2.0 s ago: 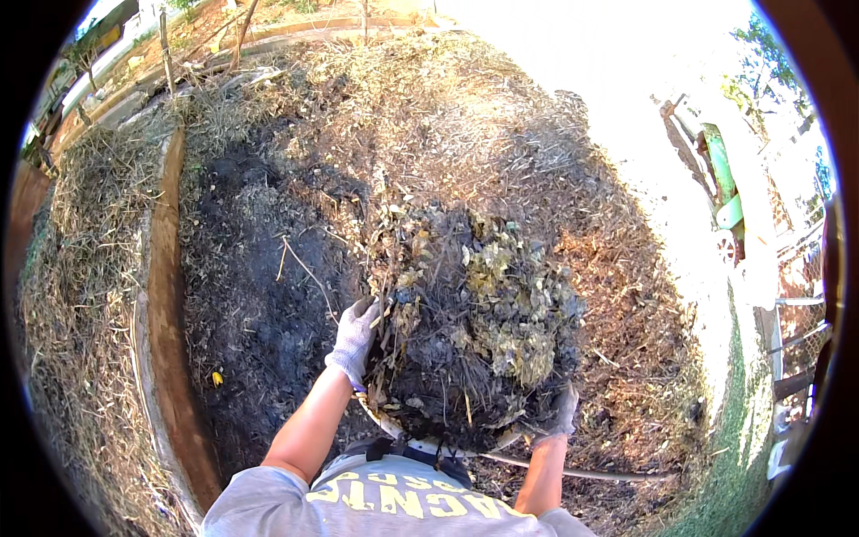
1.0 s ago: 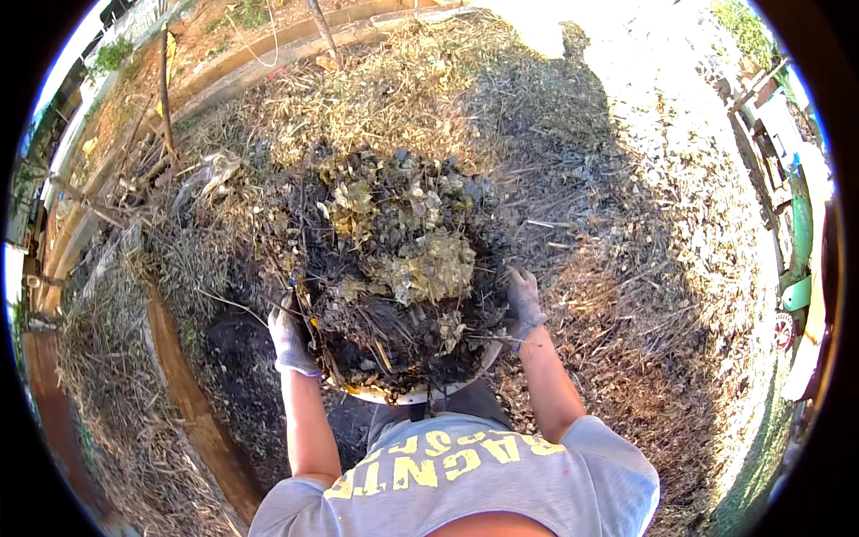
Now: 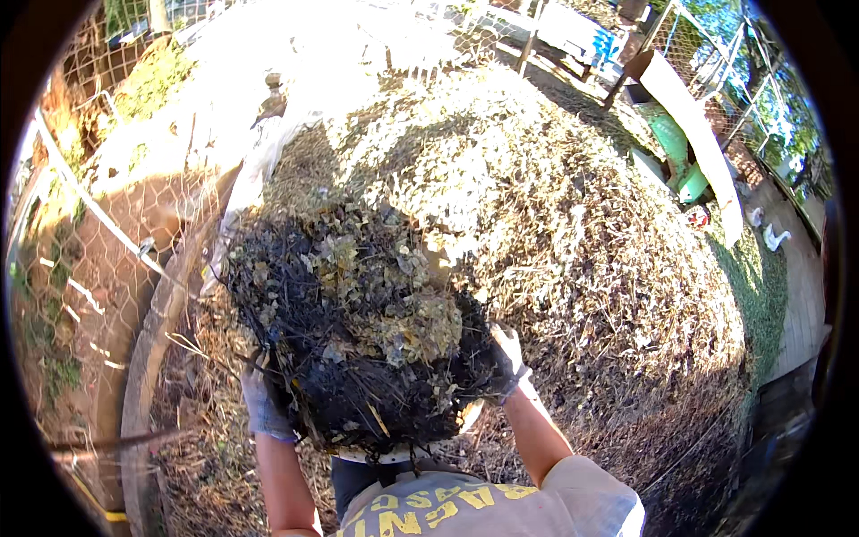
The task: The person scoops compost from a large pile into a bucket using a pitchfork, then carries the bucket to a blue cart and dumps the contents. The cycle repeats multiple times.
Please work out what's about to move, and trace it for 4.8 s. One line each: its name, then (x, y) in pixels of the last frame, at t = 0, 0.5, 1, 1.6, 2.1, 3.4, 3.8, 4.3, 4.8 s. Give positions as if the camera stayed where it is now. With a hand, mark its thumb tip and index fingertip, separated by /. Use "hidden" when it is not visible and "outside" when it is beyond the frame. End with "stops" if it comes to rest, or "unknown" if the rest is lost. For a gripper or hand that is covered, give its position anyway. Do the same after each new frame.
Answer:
white plastic bucket: (376, 365) (456, 168) (550, 87) (578, 39) (591, 35) (590, 45) (576, 15) stops
load of leafy compost: (356, 320) (471, 120) (554, 62) (582, 27) (594, 25) (591, 39) (585, 4) stops
left hand: (267, 362)/(270, 352) (361, 111)/(373, 112) (493, 33)/(496, 36) (545, 7)/(546, 9) (551, 10)/(552, 14) (571, 21)/(572, 22) outside outside outside
right hand: (483, 324)/(475, 323) (580, 188)/(575, 192) (618, 133)/(612, 139) (634, 76)/(631, 83) (631, 54)/(630, 58) (615, 67)/(615, 69) (601, 24)/(600, 24) stops

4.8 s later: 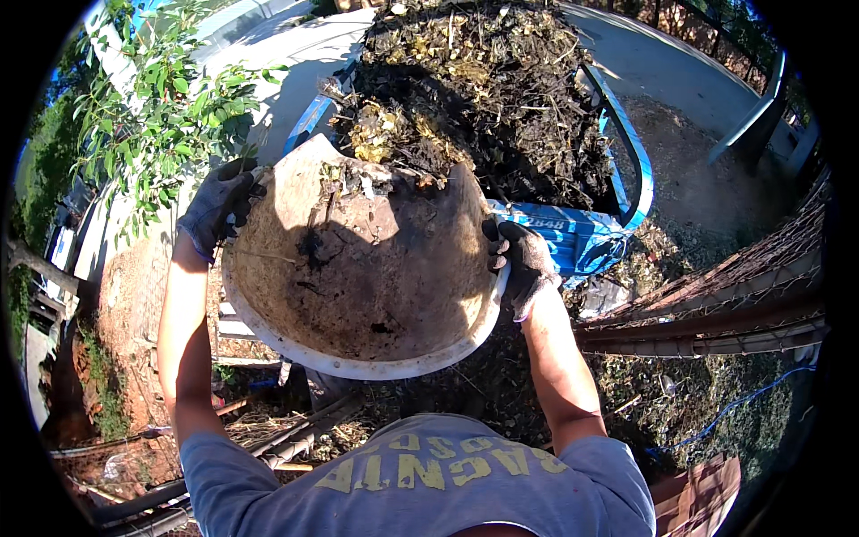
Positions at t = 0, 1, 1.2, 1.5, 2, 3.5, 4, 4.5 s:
white plastic bucket: (365, 268) (419, 232) (485, 146) (543, 265) (528, 350) (464, 524) outside outside
thin dry twig: hidden (307, 145) (316, 71) (290, 107) (378, 149) hidden hidden hidden
left hand: (259, 166)/(264, 158) (308, 138)/(313, 131) (314, 101)/(319, 99) (299, 122)/(298, 112) (370, 170)/(361, 158) (455, 415)/(454, 415) (489, 508)/(493, 509) outside
right hand: (507, 220)/(497, 218) (561, 177)/(553, 181) (611, 156)/(604, 159) (647, 288)/(645, 292) (597, 406)/(596, 401) (438, 534)/(441, 535) outside outside

